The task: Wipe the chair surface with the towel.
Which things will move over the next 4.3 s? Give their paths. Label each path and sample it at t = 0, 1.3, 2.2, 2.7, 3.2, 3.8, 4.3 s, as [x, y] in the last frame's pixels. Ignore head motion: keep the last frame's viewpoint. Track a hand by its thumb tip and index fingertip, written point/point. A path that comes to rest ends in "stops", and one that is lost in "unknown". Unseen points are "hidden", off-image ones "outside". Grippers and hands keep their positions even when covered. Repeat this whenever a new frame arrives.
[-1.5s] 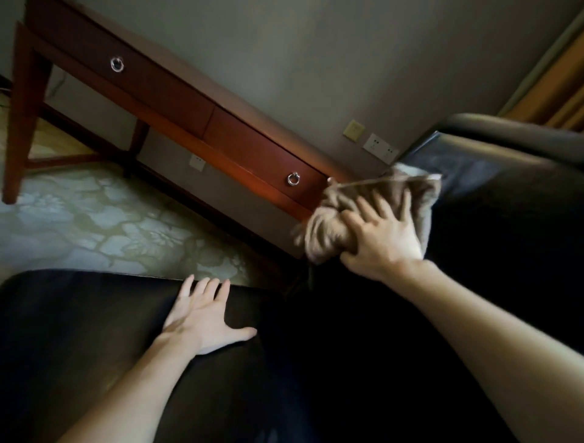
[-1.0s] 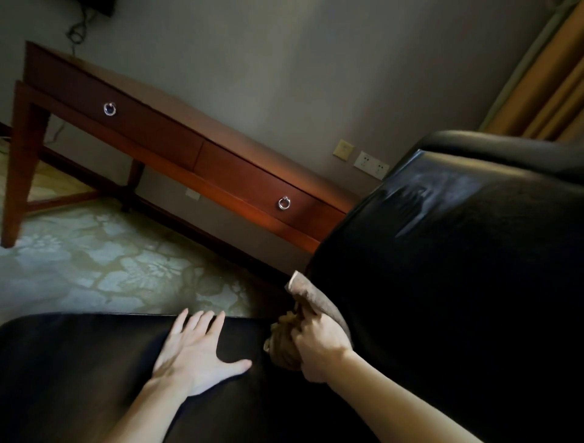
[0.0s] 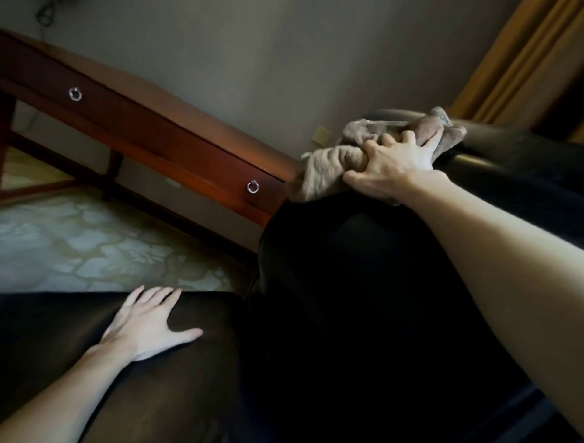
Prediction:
brown towel: [365, 151] [311, 174] [354, 122] [305, 161] [297, 200] [252, 289] [207, 373]
black leather swivel chair: [356, 347] [356, 347] [356, 347] [356, 347] [356, 347] [311, 396] [309, 396]
left hand: [200, 327]/[180, 284] [403, 277]/[380, 225] [403, 258]/[371, 210] [393, 273]/[370, 224] [379, 332]/[356, 302] outside outside
right hand: [343, 172]/[362, 152] [300, 189]/[307, 181] [348, 132]/[353, 126] [295, 173]/[310, 163] [285, 225]/[283, 207] [241, 297]/[256, 290] [189, 407]/[202, 383]

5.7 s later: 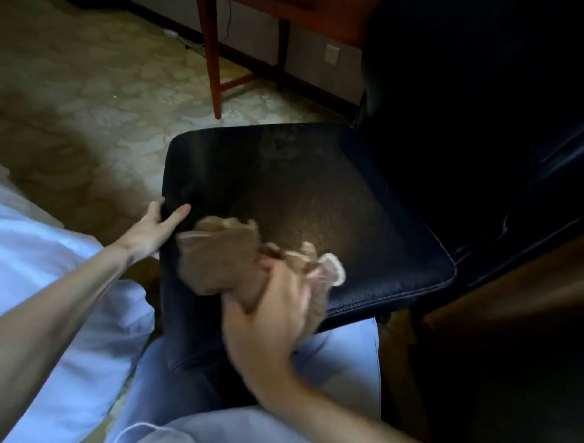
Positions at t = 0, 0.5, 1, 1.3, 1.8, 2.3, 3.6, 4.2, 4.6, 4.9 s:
brown towel: [251, 267] [284, 197] [209, 343] [272, 184] [223, 303] [267, 173] [231, 179] [213, 161] [215, 230] [325, 186]
black leather swivel chair: [420, 178] [371, 183] [350, 184] [343, 164] [369, 150] [357, 143] [248, 114] [210, 109] [134, 134] [149, 168]
left hand: [193, 201]/[171, 196] [188, 218]/[168, 212] [189, 234]/[183, 235] [178, 229]/[202, 252] [160, 184]/[138, 192] [145, 179]/[144, 182] [156, 208]/[176, 228] [155, 233]/[183, 256] [213, 305]/[229, 310] [174, 258]/[193, 279]
right hand: [228, 296]/[254, 266] [293, 220]/[306, 182] [187, 419]/[164, 384] [273, 216]/[277, 176] [214, 360]/[193, 346] [273, 204]/[285, 170] [216, 203]/[225, 178] [203, 186]/[210, 171] [236, 211]/[239, 194] [350, 177]/[362, 156]

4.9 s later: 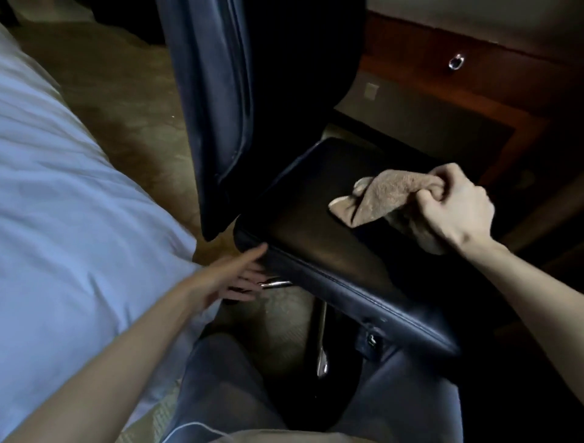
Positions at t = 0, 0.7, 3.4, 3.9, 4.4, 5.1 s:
brown towel: [397, 199] [459, 291] hidden [393, 317] [310, 289] [285, 274]
black leather swivel chair: [278, 169] [291, 192] [288, 206] [290, 207] [277, 213] [264, 206]
left hand: [267, 248]/[267, 272] [279, 245]/[269, 245] [289, 277]/[290, 287] [278, 271]/[286, 277] [262, 298]/[275, 299] [208, 269]/[222, 277]
right hand: [424, 192]/[432, 177] [457, 299]/[462, 277] unknown

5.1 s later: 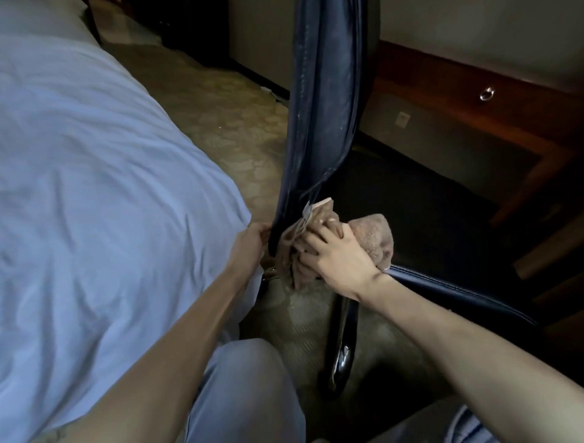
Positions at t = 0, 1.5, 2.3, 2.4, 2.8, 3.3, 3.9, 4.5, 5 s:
brown towel: [328, 242] outside outside [325, 4] [330, 217] outside [325, 237] [358, 184] [331, 217]
black leather swivel chair: [319, 183] [336, 163] [331, 159] [333, 164] [347, 162] [348, 188] [351, 176] [345, 159] [335, 165]
left hand: [267, 230]/[280, 236] [260, 90]/[290, 98] [242, 96]/[292, 108] [245, 97]/[295, 111] [248, 94]/[300, 107] [254, 105]/[311, 130] [251, 94]/[307, 117] [255, 130]/[299, 144] [259, 149]/[296, 162]
right hand: [316, 264]/[307, 257] outside outside [318, 17]/outside [333, 248]/[306, 201] outside [328, 270]/[315, 213] [359, 198]/[355, 147] [342, 230]/[328, 195]

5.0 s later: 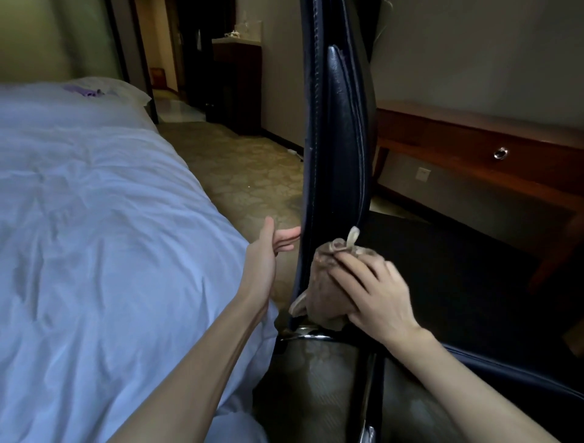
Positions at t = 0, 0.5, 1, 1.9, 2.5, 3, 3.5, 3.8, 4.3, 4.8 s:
brown towel: [336, 283] [327, 299] [351, 271] [382, 97] [344, 298] outside [319, 280] [314, 276] [312, 189] [317, 315]
black leather swivel chair: [338, 233] [336, 243] [337, 238] [357, 260] [362, 239] [362, 258] [352, 249] [348, 234] [341, 255] [345, 258]
left hand: [267, 220]/[301, 231] [272, 222]/[304, 232] [273, 224]/[307, 235] [289, 233]/[327, 260] [273, 228]/[329, 262] [261, 193]/[322, 213] [265, 201]/[314, 218] [287, 216]/[309, 216] [278, 201]/[293, 213] [240, 198]/[306, 222]
right hand: [348, 297]/[332, 262] [335, 321]/[318, 281] [376, 263]/[368, 217] [412, 69]/outside [343, 287]/[341, 256] outside [310, 296]/[310, 266] [316, 292]/[308, 255] [346, 183]/[338, 144] [306, 332]/[296, 322]

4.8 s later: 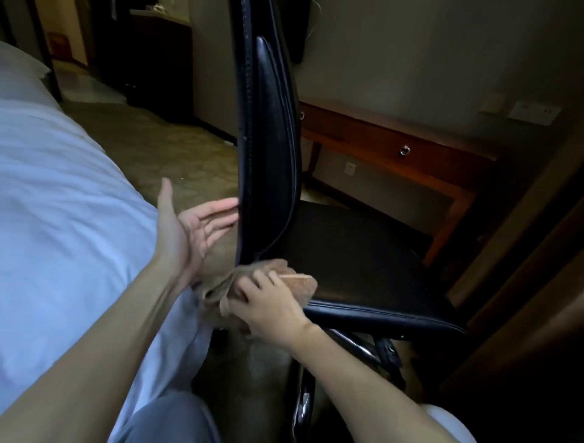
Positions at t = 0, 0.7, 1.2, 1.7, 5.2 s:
brown towel: [251, 292] [466, 200] outside outside [239, 129]
black leather swivel chair: [274, 237] [343, 205] [356, 210] [369, 215] [384, 154]
left hand: [167, 181]/[237, 205] [369, 273]/[377, 285] unknown
right hand: [241, 310]/[230, 302] outside unknown

